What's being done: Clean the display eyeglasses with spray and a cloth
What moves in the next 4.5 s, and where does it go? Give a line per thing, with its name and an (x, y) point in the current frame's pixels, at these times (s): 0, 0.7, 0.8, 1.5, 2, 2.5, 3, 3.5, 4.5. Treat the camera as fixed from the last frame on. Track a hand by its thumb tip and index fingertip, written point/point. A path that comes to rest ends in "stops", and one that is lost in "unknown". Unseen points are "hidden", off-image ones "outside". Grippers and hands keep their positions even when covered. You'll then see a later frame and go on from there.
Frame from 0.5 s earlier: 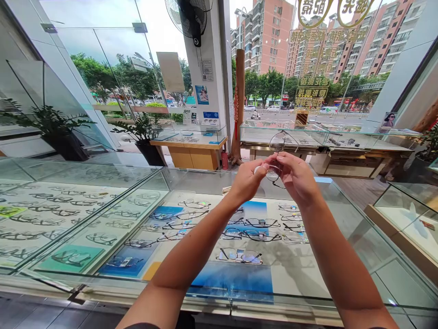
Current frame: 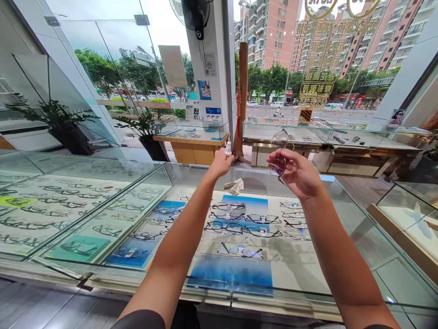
small white spray bottle: (228, 152) (221, 164) (220, 166) (214, 178) stops
beige cleaning cloth: (234, 186) (234, 186) (234, 186) (237, 186) (242, 171) (264, 178) (263, 173) (265, 174) (265, 180)
left hand: (231, 157)/(231, 156) (220, 187)/(214, 179) (219, 188)/(214, 180) (235, 192)/(233, 188) (245, 161)/(242, 155) (271, 162)/(260, 150) (273, 162)/(260, 151) (270, 158)/(264, 152) (283, 163)/(280, 167)

